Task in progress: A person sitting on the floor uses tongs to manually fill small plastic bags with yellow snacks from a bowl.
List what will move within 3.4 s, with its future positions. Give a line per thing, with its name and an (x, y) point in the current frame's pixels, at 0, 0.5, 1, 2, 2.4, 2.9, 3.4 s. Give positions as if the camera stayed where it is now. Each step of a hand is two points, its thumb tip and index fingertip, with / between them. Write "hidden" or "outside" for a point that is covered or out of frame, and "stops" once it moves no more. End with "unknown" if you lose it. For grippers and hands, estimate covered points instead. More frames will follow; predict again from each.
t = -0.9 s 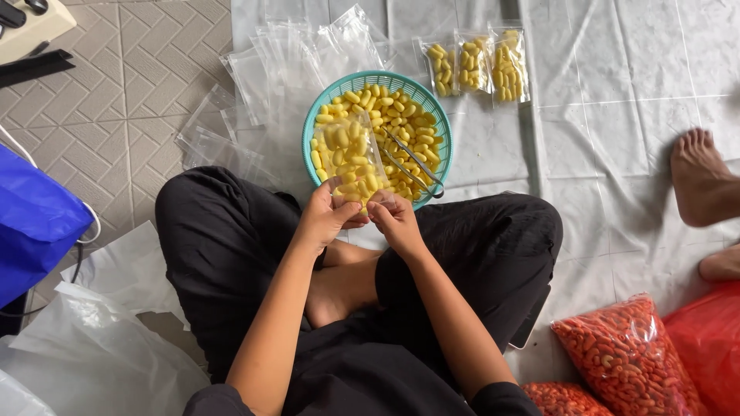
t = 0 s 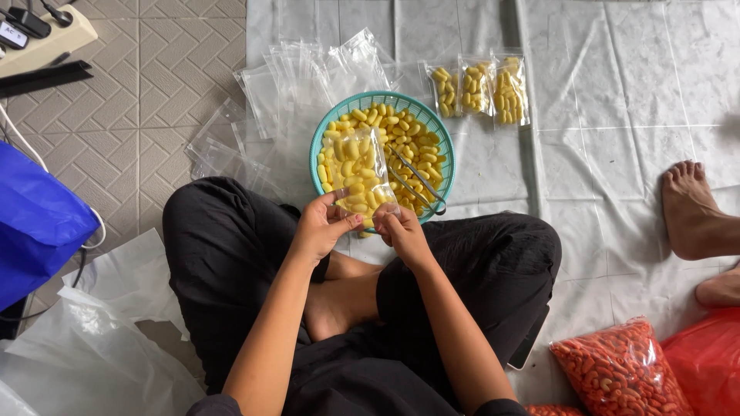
clear zip bag of yellow snacks: (358, 178) (364, 177) (368, 175) (343, 199) (352, 196) (385, 225) (379, 228)
left hand: (365, 217)/(353, 188) (372, 220)/(359, 186) (371, 217)/(360, 186) (350, 187)/(344, 188) (355, 183)/(349, 186) (370, 202)/(376, 215) (385, 221)/(378, 227)
right hand: (379, 213)/(375, 226) (389, 200)/(380, 232) (376, 209)/(376, 228) (372, 226)/(384, 239) (361, 210)/(366, 203) (398, 205)/(417, 164) (391, 205)/(389, 219)

